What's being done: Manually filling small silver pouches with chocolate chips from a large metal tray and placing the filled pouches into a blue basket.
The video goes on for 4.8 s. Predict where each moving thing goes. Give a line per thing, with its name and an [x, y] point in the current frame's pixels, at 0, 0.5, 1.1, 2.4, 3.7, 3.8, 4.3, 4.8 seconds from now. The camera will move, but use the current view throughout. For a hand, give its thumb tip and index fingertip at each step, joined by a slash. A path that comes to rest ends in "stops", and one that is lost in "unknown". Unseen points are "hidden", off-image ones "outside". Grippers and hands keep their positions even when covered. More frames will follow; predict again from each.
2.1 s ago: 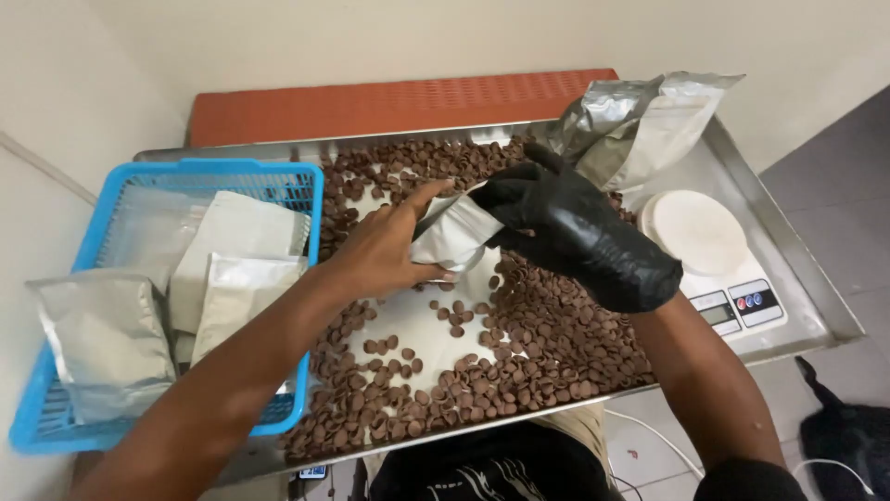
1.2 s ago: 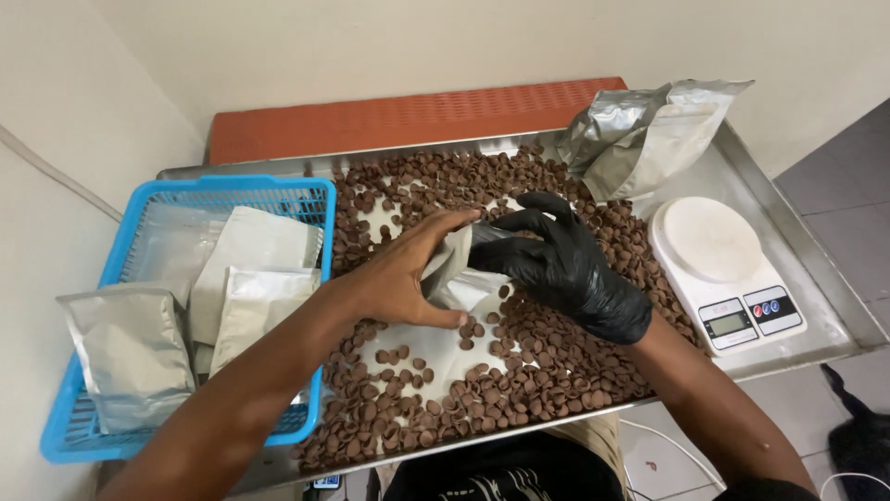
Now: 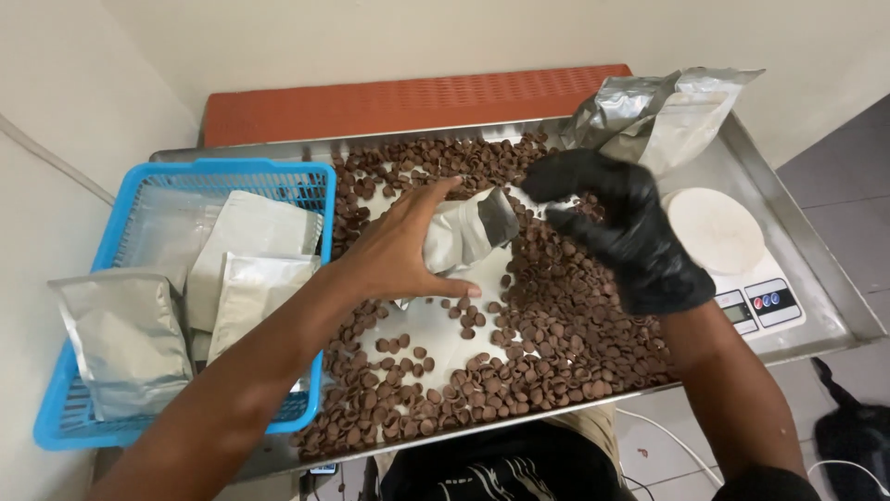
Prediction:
left hand: [476, 307]/[458, 186] [472, 288]/[469, 208] [470, 293]/[471, 218] [475, 277]/[461, 209] stops
right hand: [523, 233]/[526, 199] [527, 258]/[530, 219] [530, 225]/[523, 212] [575, 114]/[511, 117] [540, 232]/[552, 233] [539, 226]/[549, 226] [580, 119]/[545, 136] [533, 138]/[523, 145]

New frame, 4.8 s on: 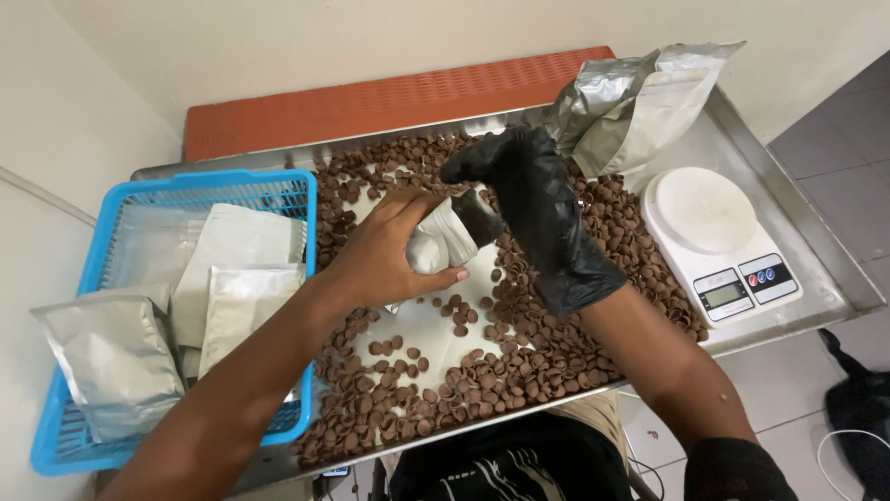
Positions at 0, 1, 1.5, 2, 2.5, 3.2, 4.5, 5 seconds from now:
right hand: [513, 127]/[505, 134] [522, 248]/[538, 230] [530, 208]/[553, 221] [530, 135]/[514, 166] [550, 90]/[501, 107] [496, 150]/[482, 155] [537, 229]/[514, 210] [548, 207]/[536, 190]

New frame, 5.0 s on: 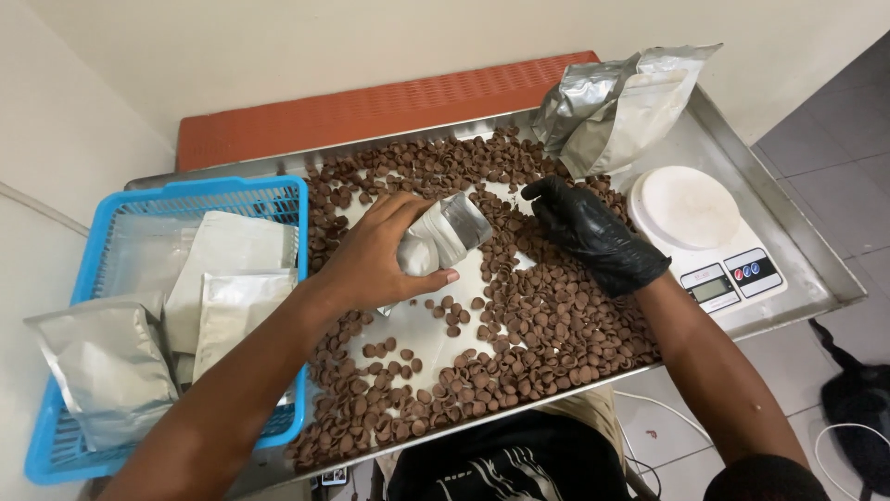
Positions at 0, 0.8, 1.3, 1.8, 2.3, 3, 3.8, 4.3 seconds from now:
handful of chocolate chips: hidden [482, 151] hidden hidden hidden [523, 175] hidden hidden
right hand: [532, 207]/[520, 190] [488, 96]/[463, 113] [536, 118]/[465, 141] [507, 250]/[496, 196] [498, 237]/[496, 217] [518, 179]/[511, 158] [522, 126]/[479, 131] [509, 261]/[499, 224]

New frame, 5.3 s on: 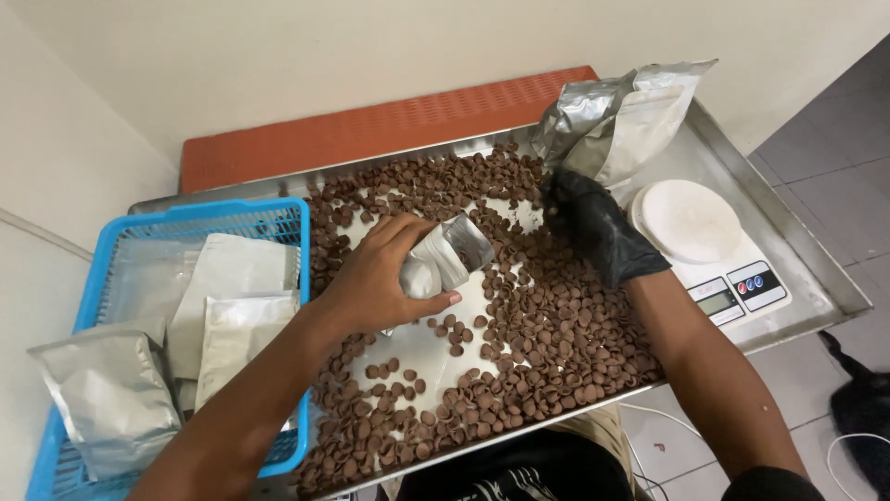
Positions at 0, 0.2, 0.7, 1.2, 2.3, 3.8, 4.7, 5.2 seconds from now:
right hand: [545, 176]/[543, 178] [576, 143]/[561, 166] [560, 141]/[496, 147] [502, 221]/[501, 186] [530, 211]/[522, 191] [574, 146]/[513, 157] [525, 281]/[509, 239] [521, 252]/[512, 237]

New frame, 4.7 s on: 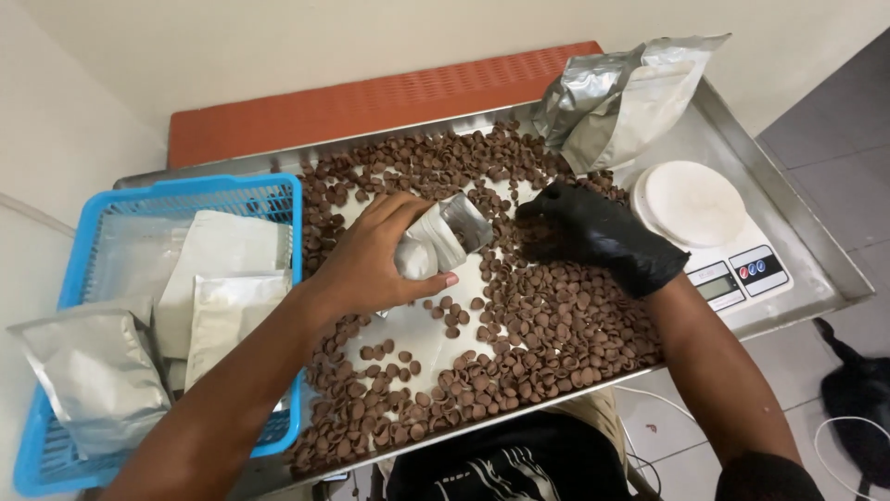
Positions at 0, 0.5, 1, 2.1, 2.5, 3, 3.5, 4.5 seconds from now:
right hand: [525, 262]/[510, 219] [522, 232]/[513, 216] [535, 205]/[532, 195] [501, 135]/[471, 138] [486, 261]/[464, 199] [478, 225]/[473, 205] [477, 161]/[473, 181] [555, 110]/[485, 117]

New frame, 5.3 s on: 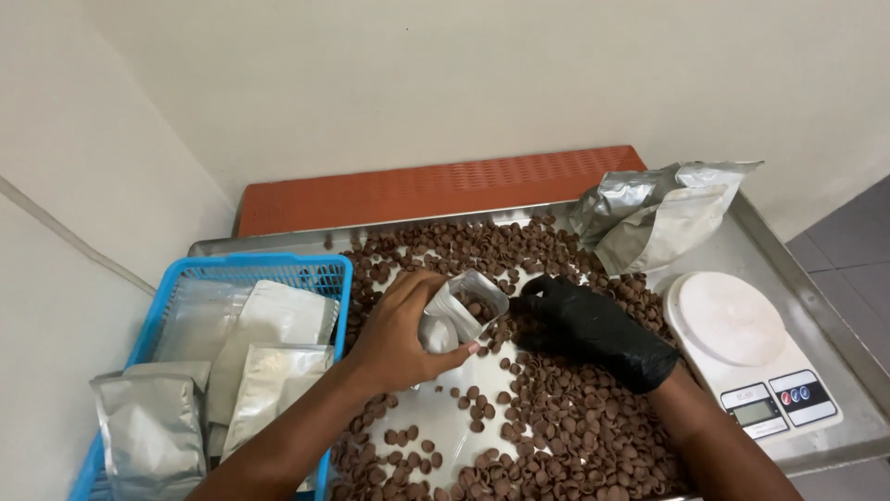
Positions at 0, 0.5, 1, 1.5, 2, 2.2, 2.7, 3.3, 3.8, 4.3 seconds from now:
handful of chocolate chips: hidden hidden hidden [534, 270] hidden hidden hidden [577, 269] [525, 271] hidden
left hand: [467, 344]/[453, 293] [468, 345]/[453, 296] [472, 352]/[458, 294] [475, 357]/[462, 294] [471, 353]/[461, 294] [474, 356]/[463, 295] [474, 356]/[464, 294] [473, 358]/[463, 293] stops
right hand: [516, 349]/[509, 310] [531, 313]/[522, 298] [553, 257]/[540, 261] [567, 231]/[534, 224] [540, 275]/[530, 243] [537, 355]/[535, 269] [534, 327]/[534, 297] [577, 227]/[561, 240] [568, 217]/[532, 214] [537, 246]/[528, 223]

